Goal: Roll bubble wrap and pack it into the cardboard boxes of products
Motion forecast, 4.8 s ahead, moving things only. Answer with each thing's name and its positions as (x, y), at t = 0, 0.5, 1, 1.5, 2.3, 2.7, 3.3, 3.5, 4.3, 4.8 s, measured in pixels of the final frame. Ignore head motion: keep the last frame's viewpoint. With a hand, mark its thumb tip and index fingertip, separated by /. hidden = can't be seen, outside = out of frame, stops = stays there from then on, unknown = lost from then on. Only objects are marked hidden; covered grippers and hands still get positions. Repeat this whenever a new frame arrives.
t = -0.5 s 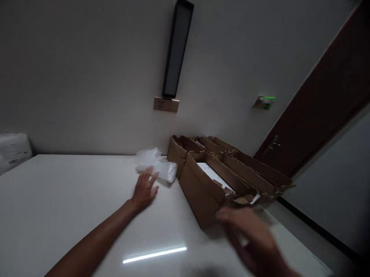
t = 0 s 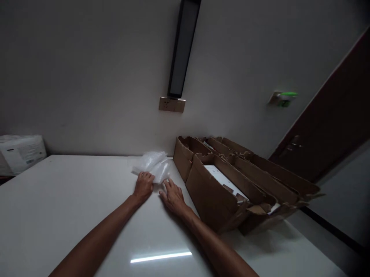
cardboard box with white product carton: (219, 192) (219, 192) (215, 196) (168, 255) (104, 210) (111, 205) (111, 205) (111, 207) (132, 195) (132, 195)
large bubble wrap sheet: (160, 172) (160, 172) (160, 172) (160, 172) (160, 172) (163, 171) (179, 229) (174, 234) (174, 234) (183, 233)
left hand: (150, 181)/(154, 179) (148, 207)/(154, 192) (153, 216)/(154, 196) outside/(95, 245) (83, 243)/(74, 226) (88, 239)/(81, 224) (83, 242)/(78, 224) (83, 241)/(79, 222) (97, 235)/(99, 219) outside
right hand: (162, 193)/(163, 183) (158, 188)/(158, 186) (216, 187)/(219, 185) outside (157, 231)/(146, 207) (162, 174)/(164, 171) (203, 243)/(200, 232) (195, 235)/(192, 228) (178, 216)/(172, 201) (196, 256)/(187, 256)

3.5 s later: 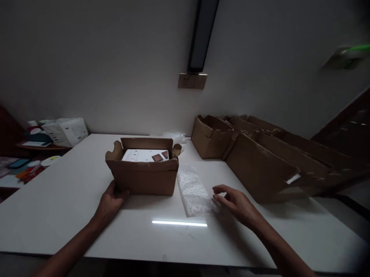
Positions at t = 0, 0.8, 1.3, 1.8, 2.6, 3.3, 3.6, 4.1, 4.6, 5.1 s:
cardboard box with white product carton: (145, 168) (160, 160) stops
large bubble wrap sheet: (194, 192) (194, 192) (201, 193) (186, 212) (167, 200) (184, 218) (181, 210) (181, 221) (179, 219) (182, 222)
left hand: (128, 187)/(122, 177) (136, 185)/(136, 177) (163, 228)/(169, 214) (164, 216)/(172, 213) (141, 191)/(146, 191) (175, 235)/(179, 230) (175, 222)/(175, 209) (175, 224)/(179, 216) (179, 227)/(177, 210) (177, 234)/(179, 215)
right hand: (212, 194)/(209, 191) (197, 179)/(192, 169) (212, 208)/(204, 209) (208, 177)/(200, 172) unknown

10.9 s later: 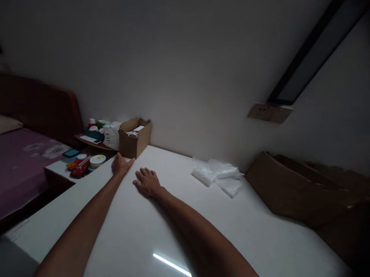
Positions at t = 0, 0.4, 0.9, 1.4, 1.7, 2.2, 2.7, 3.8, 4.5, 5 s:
cardboard box with red snack packets: (289, 187) (289, 187) (289, 187) (282, 189) (299, 242) (276, 254) (188, 209) (231, 207) (251, 224) (241, 197)
small bubble wrap sheet: (230, 187) (230, 187) (230, 187) (230, 187) (230, 187) hidden hidden (294, 265) outside outside
left hand: (134, 159)/(121, 153) (135, 154)/(121, 152) (138, 164)/(128, 159) (191, 215)/(180, 196) (214, 265)/(199, 223) outside/(228, 242) (183, 250)/(162, 225) (202, 251)/(193, 228) (211, 239)/(199, 213) (202, 227)/(191, 200)
right hand: (134, 181)/(136, 173) (136, 164)/(137, 155) (164, 192)/(166, 187) (297, 187)/(300, 180) outside outside (235, 213)/(229, 200) outside/(306, 275) (290, 262)/(279, 244) (315, 273)/(291, 246)

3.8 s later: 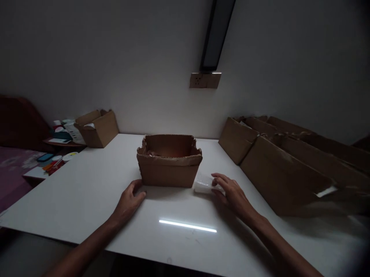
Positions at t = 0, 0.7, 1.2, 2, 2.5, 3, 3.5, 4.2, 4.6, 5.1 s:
cardboard box with red snack packets: (169, 162) (174, 167) (169, 152) (169, 152) (169, 152) (169, 152) (169, 152) (169, 152) (169, 152) (172, 150)
small bubble wrap sheet: (204, 185) (207, 202) (210, 218) (188, 217) (178, 219) (181, 215) (178, 216) (171, 217) (173, 229) (203, 194)
left hand: (144, 192)/(143, 182) (153, 184)/(148, 171) (150, 179)/(144, 165) (175, 237)/(179, 242) (154, 256)/(176, 233) (169, 225)/(174, 207) (169, 237)/(177, 222) (157, 231)/(151, 207) (168, 237)/(165, 209) (153, 151)/(159, 144)
right hand: (214, 190)/(211, 188) (197, 182)/(195, 175) (208, 183)/(203, 174) (206, 209)/(199, 205) (204, 240)/(191, 220) (204, 240)/(201, 227) (192, 235)/(182, 230) (183, 225)/(175, 219) (181, 234)/(179, 212) (211, 200)/(209, 192)

